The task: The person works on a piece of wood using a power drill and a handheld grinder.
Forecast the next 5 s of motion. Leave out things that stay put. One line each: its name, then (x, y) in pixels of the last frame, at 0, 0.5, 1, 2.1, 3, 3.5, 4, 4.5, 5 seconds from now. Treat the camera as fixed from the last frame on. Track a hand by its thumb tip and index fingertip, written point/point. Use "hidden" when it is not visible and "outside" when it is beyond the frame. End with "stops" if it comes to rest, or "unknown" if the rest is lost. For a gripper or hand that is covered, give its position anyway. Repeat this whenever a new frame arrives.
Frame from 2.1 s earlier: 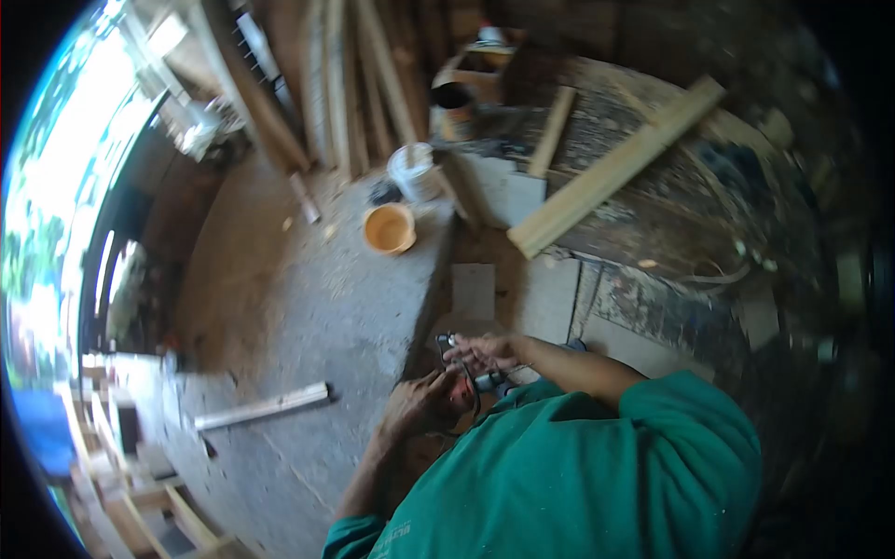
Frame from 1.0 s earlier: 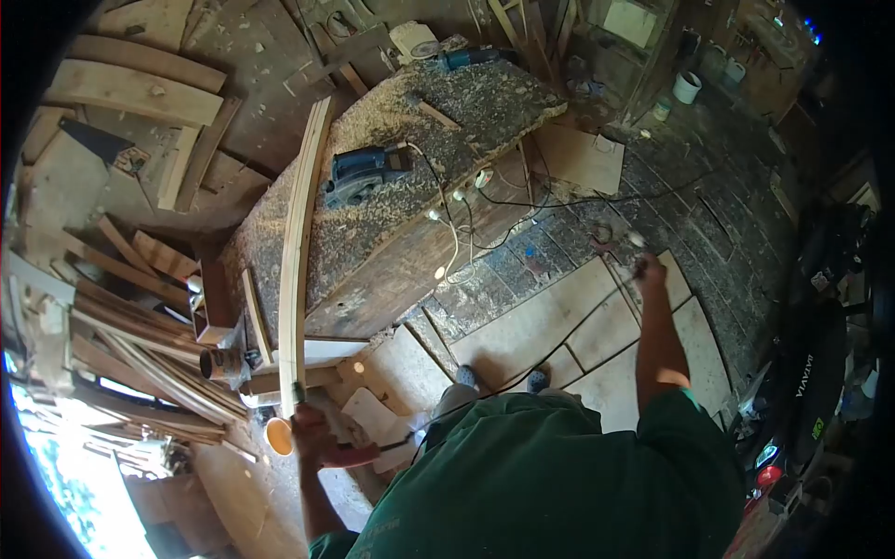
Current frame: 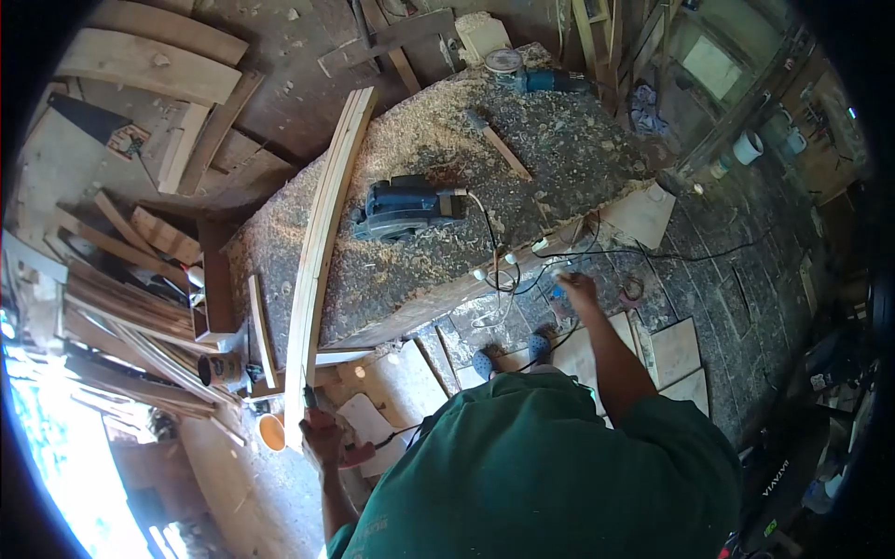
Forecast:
orange-red corded power drill: (330, 436) (350, 467) (363, 471) (353, 438) (473, 293) (577, 283) (631, 269) (621, 289) (616, 298)
thin metal drill bit: hidden hidden hidden (337, 385) (460, 212) (551, 182) (596, 164) (571, 202) (564, 224)
left hand: (335, 428)/(311, 420) (364, 468)/(349, 462) (377, 471)/(357, 466) (373, 438)/(346, 433) (487, 294)/(465, 277) (574, 258)/(558, 247) (603, 183)/(639, 201) (619, 223)/(618, 229) (595, 235)/(598, 250)
right hand: (556, 278)/(562, 281) (507, 276)/(506, 284) (498, 273)/(503, 274) (492, 265)/(500, 269) (481, 352)/(495, 316) (605, 329)/(607, 271) (647, 324)/(648, 256) (648, 320)/(639, 267) (649, 317)/(637, 276)

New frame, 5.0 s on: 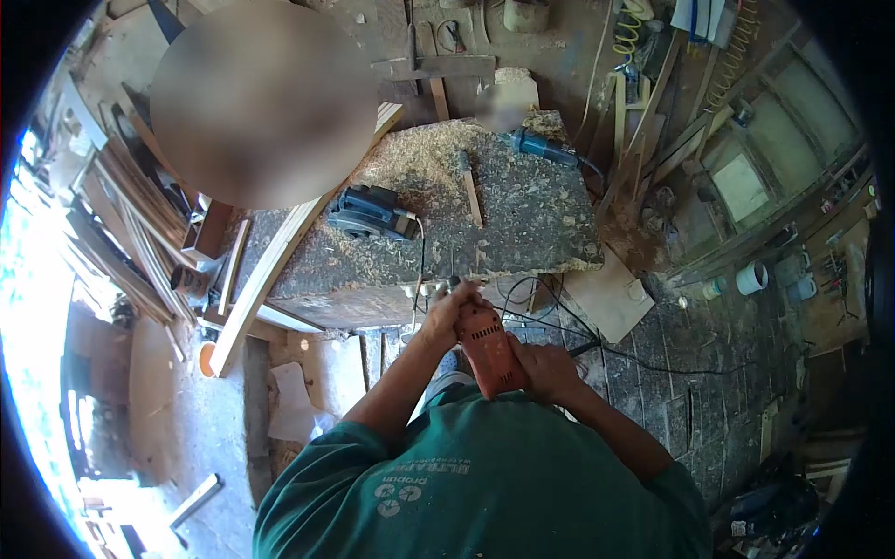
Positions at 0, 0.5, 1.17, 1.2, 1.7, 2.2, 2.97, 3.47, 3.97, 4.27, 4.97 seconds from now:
orange-red corded power drill: (487, 347) (487, 312) (500, 223) stops
thin metal drill bit: (453, 263) (363, 232) (657, 279) (668, 281) (775, 308) (829, 294) (864, 253) hidden hidden hidden hidden
left hand: (473, 280)/(473, 294) (359, 233)/(371, 238) (564, 252)/(562, 251) (577, 255)/(575, 253) (774, 313)/(769, 314) (830, 290)/(827, 293) (864, 254)/(863, 254) unknown
right hand: (515, 379)/(513, 335) (517, 342)/(510, 298) (551, 270)/(566, 236) (563, 276)/(580, 242) (767, 381)/(769, 381) (759, 432)/(756, 438) (844, 349)/(839, 353) (835, 341)/(830, 344) (849, 330)/(846, 327) (841, 332)/(838, 331) (838, 335)/(835, 335)

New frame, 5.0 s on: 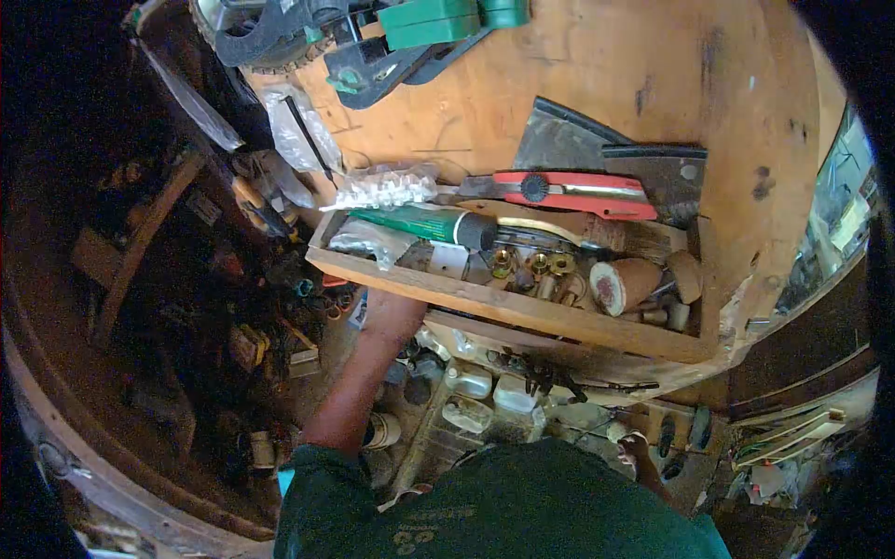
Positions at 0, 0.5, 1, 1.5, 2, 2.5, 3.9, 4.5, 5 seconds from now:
dark twist drill bit: hidden hidden hidden (423, 157) (327, 558) hidden hidden hidden hidden
left hand: (422, 288)/(425, 270) (415, 326)/(434, 302) (512, 240)/(512, 230) (427, 186)/(436, 178) outside/(349, 558) unknown
right hand: (625, 440)/(618, 443) (626, 440)/(618, 444) (621, 439)/(614, 443) (618, 433)/(613, 437) (516, 452)/(516, 448) outside unknown

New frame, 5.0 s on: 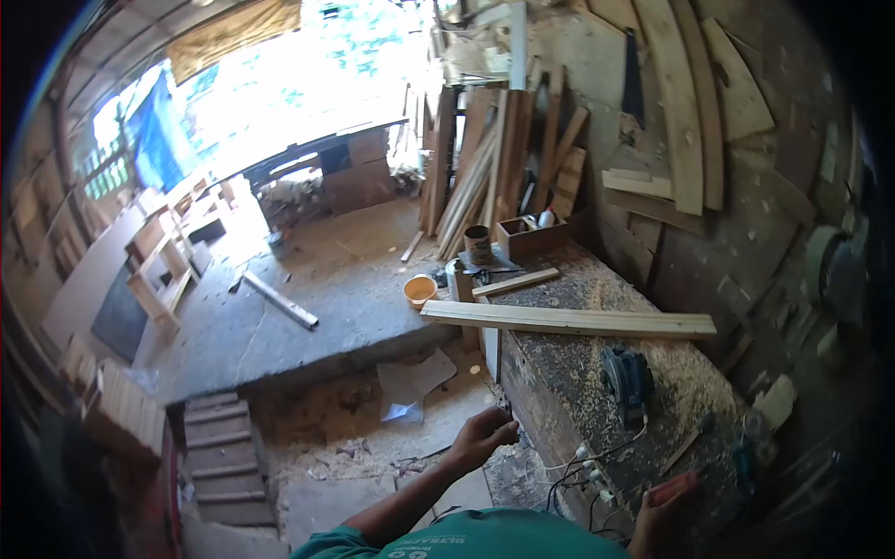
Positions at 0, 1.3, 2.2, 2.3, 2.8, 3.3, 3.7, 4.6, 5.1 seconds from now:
orange-red corded power drill: (671, 491) (575, 472) (551, 465) (552, 466) (549, 472) (548, 473) (551, 470) (546, 478) (523, 454)
dark twist drill bit: (509, 414) (582, 394) (560, 357) (563, 363) (559, 365) (557, 370) (556, 377) (552, 388) (520, 369)
left hand: (515, 425)/(512, 430) (572, 363)/(580, 381) (559, 362)/(563, 384) (560, 367)/(564, 389) (557, 375)/(564, 397) (554, 377)/(563, 395) (571, 416)/(559, 434) (567, 430)/(554, 441) (533, 400)/(531, 412)
right hand: (652, 496)/(693, 484) (563, 503)/(592, 467) (545, 496)/(556, 466) (545, 498)/(556, 467) (546, 501)/(552, 474) (550, 499)/(553, 474) (544, 504)/(561, 471) (547, 507)/(559, 475) (520, 486)/(532, 451)

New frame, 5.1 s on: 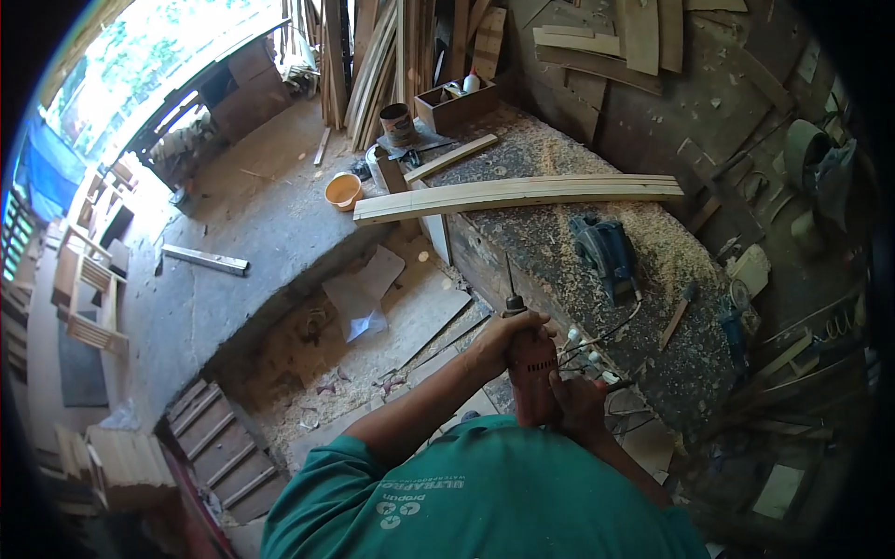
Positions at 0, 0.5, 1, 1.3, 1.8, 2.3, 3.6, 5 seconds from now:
orange-red corded power drill: (533, 370) (535, 364) (589, 404) (592, 404) (580, 400) (570, 388) (670, 438) (654, 464)
teal angle grinder with sanding disc: (733, 326) (733, 326) (733, 326) (733, 326) (733, 326) (733, 326) (725, 328) (716, 410)
dark twist drill bit: (509, 274) (510, 266) (606, 317) (613, 319) hidden hidden (658, 397) hidden
left hand: (539, 314)/(540, 329) (546, 312)/(539, 325) (633, 372)/(617, 378) (639, 375)/(623, 380) (618, 366)/(609, 367) (606, 336)/(594, 343) (676, 418)/(670, 429) (681, 465)/(666, 458)
right hand: (542, 411)/(550, 373) (542, 410)/(547, 374) (580, 428)/(591, 410) (588, 422)/(597, 412) (580, 417)/(591, 405) (564, 420)/(580, 391) (720, 351)/(731, 332) (723, 389)/(700, 380)

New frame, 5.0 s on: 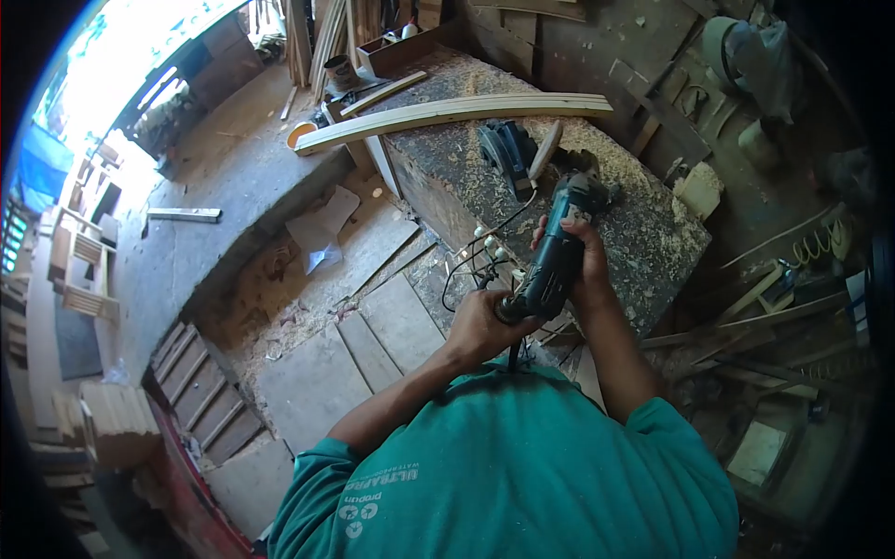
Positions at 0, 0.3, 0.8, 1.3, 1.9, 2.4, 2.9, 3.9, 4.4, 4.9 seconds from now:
orange-red corded power drill: (499, 319) (498, 320) (454, 332) (445, 319) (445, 331) (448, 332) (455, 321) stops
teal angle grinder with sanding disc: (561, 246) (572, 239) (633, 220) (631, 215) (611, 221) (616, 219) (602, 222) (583, 231) (595, 223) (590, 214)
dark twist drill bit: hidden (503, 289) (455, 272) (439, 245) (433, 254) (446, 267) (461, 273) stops
left hand: (536, 324)/(520, 317) (523, 323)/(507, 324) (490, 317)/(473, 326) (477, 290)/(463, 308) (453, 306)/(460, 299) (473, 319)/(457, 299) (484, 325)/(461, 307) (483, 326)/(455, 312) stops
right hand: (569, 222)/(545, 219) (572, 222)/(561, 215) (621, 253)/(625, 206) (618, 252)/(623, 205) (603, 261)/(606, 218) (611, 278)/(618, 217) (631, 309)/(626, 179) (612, 305)/(576, 181) (622, 303)/(594, 177) (615, 297)/(587, 170)

